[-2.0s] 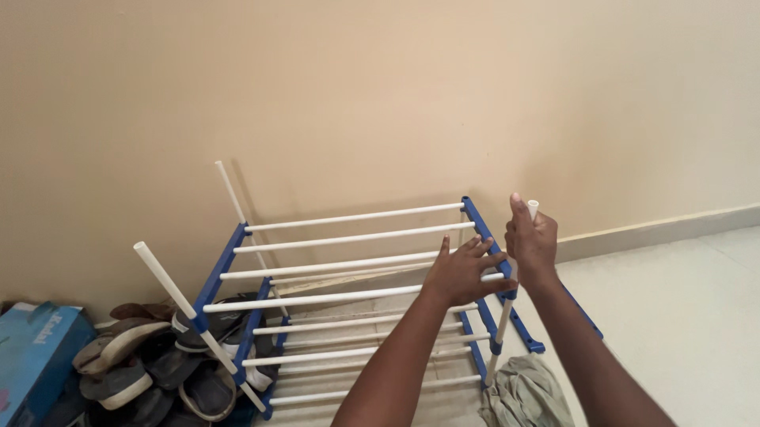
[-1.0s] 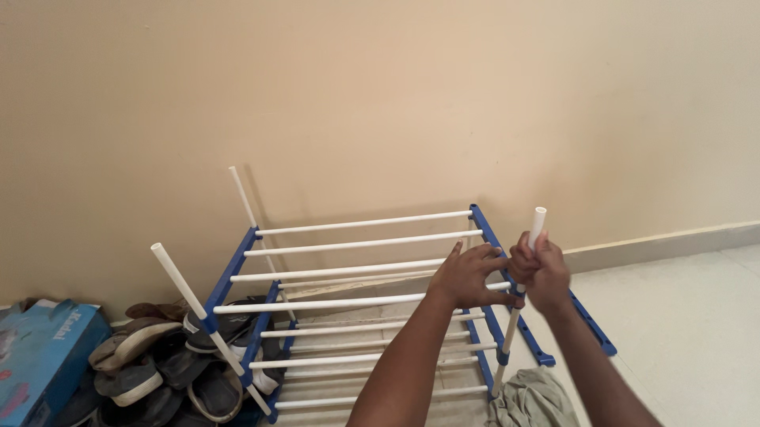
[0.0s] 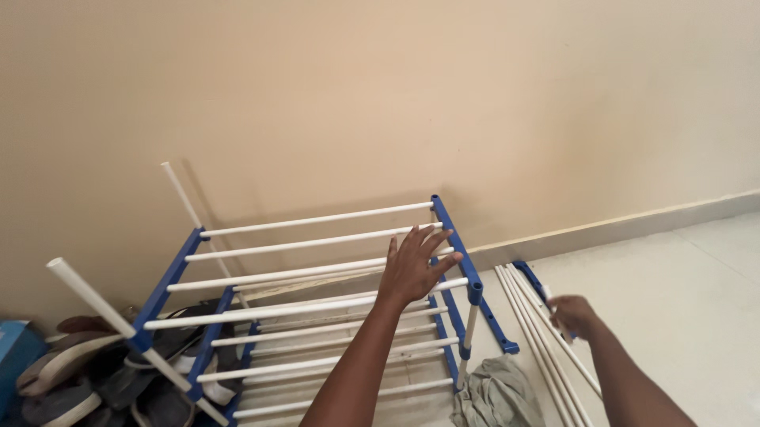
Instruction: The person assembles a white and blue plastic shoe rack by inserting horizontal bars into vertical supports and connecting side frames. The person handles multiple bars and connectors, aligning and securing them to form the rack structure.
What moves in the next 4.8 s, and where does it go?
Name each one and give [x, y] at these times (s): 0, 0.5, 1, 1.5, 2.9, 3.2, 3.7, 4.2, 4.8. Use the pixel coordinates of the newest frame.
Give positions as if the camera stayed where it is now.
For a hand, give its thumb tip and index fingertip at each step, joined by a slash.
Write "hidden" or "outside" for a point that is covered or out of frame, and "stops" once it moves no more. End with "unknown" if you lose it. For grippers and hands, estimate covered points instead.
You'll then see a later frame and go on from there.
short white plastic tube: [557, 313] [548, 315] [541, 296] [526, 289] [526, 289] hidden hidden hidden hidden
short white plastic tube: [94, 299] [94, 299] [94, 299] [94, 299] [94, 299] [94, 299] [119, 286] [117, 288] [135, 281]
left hand: [462, 260]/[448, 233] [459, 263]/[444, 242] [457, 264]/[443, 243] [459, 265]/[444, 243] [295, 226]/[268, 200] [133, 244]/[55, 245] [124, 240]/[136, 256] [119, 241]/[113, 279] [118, 245]/[144, 262]
right hand: [550, 312]/[541, 300] [553, 320]/[545, 310] [542, 307]/[539, 295] [534, 282]/[539, 273] [363, 252]/[374, 232] [353, 263]/[367, 247] [286, 304]/[300, 273] [286, 312]/[304, 290] [288, 313]/[310, 298]

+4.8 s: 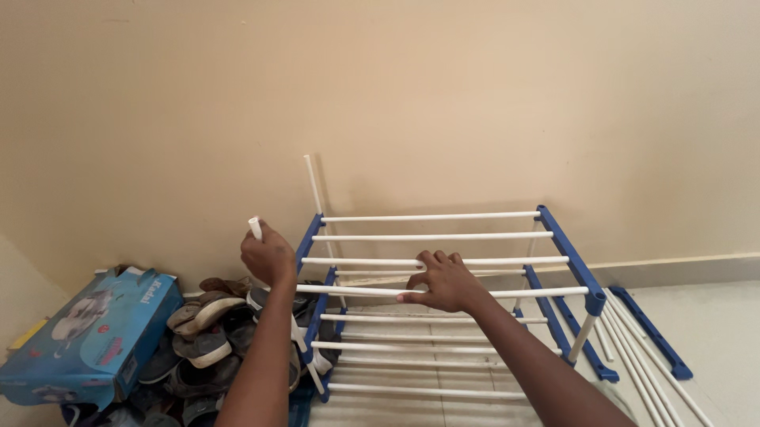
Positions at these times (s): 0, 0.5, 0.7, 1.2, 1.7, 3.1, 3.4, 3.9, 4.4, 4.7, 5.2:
short white plastic tube: [268, 253] [269, 257] [269, 254] [269, 258] [265, 259] [269, 259] [266, 259] [278, 153] [401, 203] [558, 165] [643, 320]
left hand: [259, 220]/[274, 238] [242, 209]/[258, 250] [237, 222]/[271, 245] [247, 215]/[270, 239] [261, 243]/[268, 270] [301, 284]/[304, 272] [299, 282]/[300, 283] [295, 287]/[296, 270] [298, 287]/[303, 272] [295, 286]/[296, 268] [491, 236]/[484, 217]
right hand: [398, 301]/[412, 291] [401, 302]/[414, 294] [402, 303]/[414, 294] [403, 305]/[415, 298] [401, 306]/[413, 299] [232, 231]/[251, 252] [231, 248]/[267, 249] [260, 113]/[283, 132] [401, 162]/[402, 159] [571, 140]/[574, 132] [624, 286]/[625, 290]

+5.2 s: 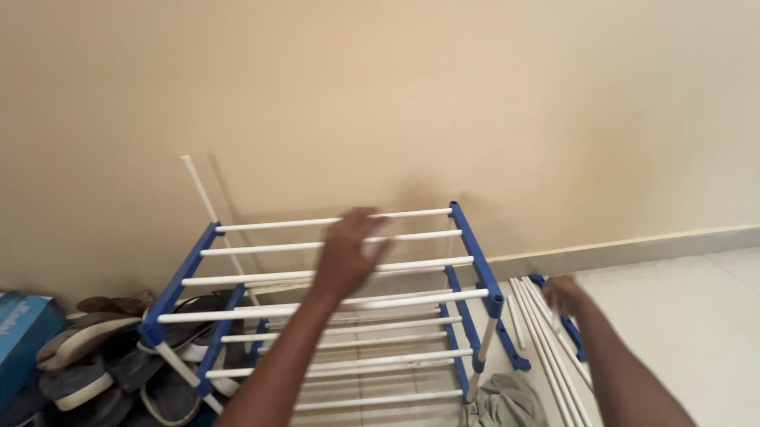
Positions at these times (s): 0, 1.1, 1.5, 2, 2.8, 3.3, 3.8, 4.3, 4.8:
short white plastic tube: [556, 311] [514, 321] [530, 308] [549, 313] hidden hidden hidden hidden hidden
short white plastic tube: [201, 189] [201, 189] [201, 189] [201, 189] [201, 189] [201, 189] [201, 189] [226, 192] [215, 191]
left hand: [391, 242]/[385, 223] [492, 286]/[481, 257] [491, 284]/[481, 257] [490, 286]/[479, 258] [486, 262]/[477, 226] [240, 248]/[204, 225] [241, 267]/[220, 247] [236, 275]/[221, 259] [230, 278]/[218, 259]
right hand: [540, 279]/[540, 283] [516, 333]/[508, 324] [543, 317]/[541, 307] [558, 331]/[555, 324] [512, 191]/[524, 177] [294, 175]/[301, 169] [231, 192]/[255, 185] [218, 192]/[233, 197] [212, 199]/[237, 193]

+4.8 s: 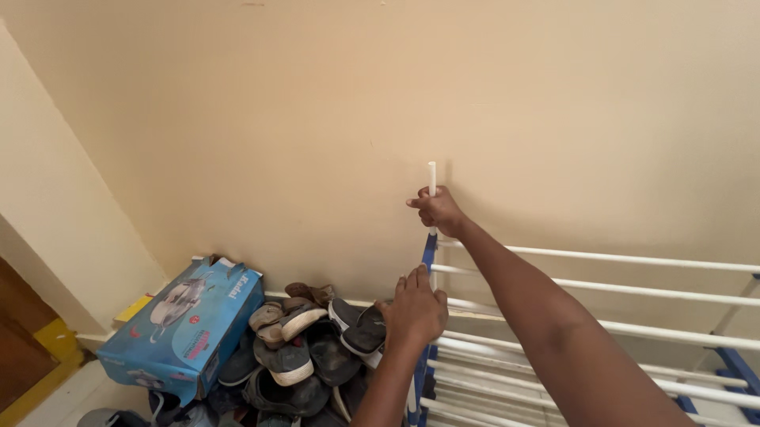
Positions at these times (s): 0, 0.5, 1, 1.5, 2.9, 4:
short white plastic tube: [432, 197] [431, 201] [429, 201] [426, 199] [530, 167] outside
left hand: [437, 293]/[418, 267] [442, 290]/[420, 268] [441, 299]/[420, 273] [437, 294]/[416, 270] [432, 298]/[409, 272] [415, 295]/[392, 268]
right hand: [409, 203]/[434, 200] [407, 199]/[423, 198] [410, 195]/[424, 205] [410, 182]/[423, 192] [518, 167]/[504, 158] outside

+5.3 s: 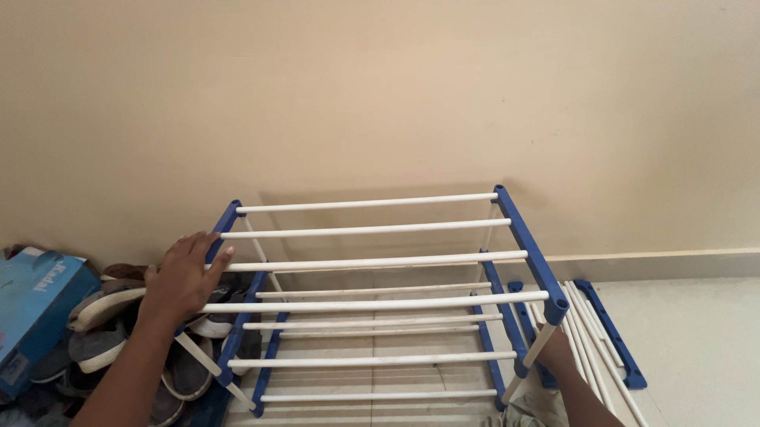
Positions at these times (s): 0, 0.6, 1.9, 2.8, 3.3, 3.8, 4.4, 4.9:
left hand: [230, 252]/[212, 234] [234, 251]/[216, 234] [182, 325]/[215, 323] [180, 326]/[218, 321] [191, 326]/[183, 308] [177, 327]/[167, 304] [181, 321]/[178, 298] [179, 326]/[176, 298]
right hand: [525, 339]/[533, 326] [616, 189]/[618, 185] [210, 368]/[226, 357] [229, 377]/[227, 366] [218, 385]/[215, 357] [186, 329]/[191, 316] [181, 332]/[195, 310] [205, 332]/[209, 308]

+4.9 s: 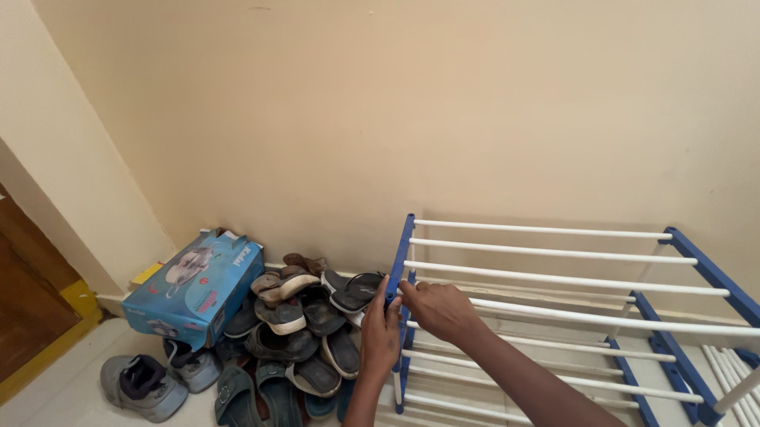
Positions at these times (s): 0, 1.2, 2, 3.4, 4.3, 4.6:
left hand: [398, 296]/[387, 275] [405, 300]/[390, 279] [403, 299]/[384, 277] [717, 322]/[718, 313] [708, 320]/[716, 317] [656, 290]/[649, 269]
right hand: [406, 306]/[410, 288] [407, 304]/[416, 294] [461, 311]/[469, 275] [741, 324]/[753, 299] [720, 332]/[740, 305] [746, 329]/outside

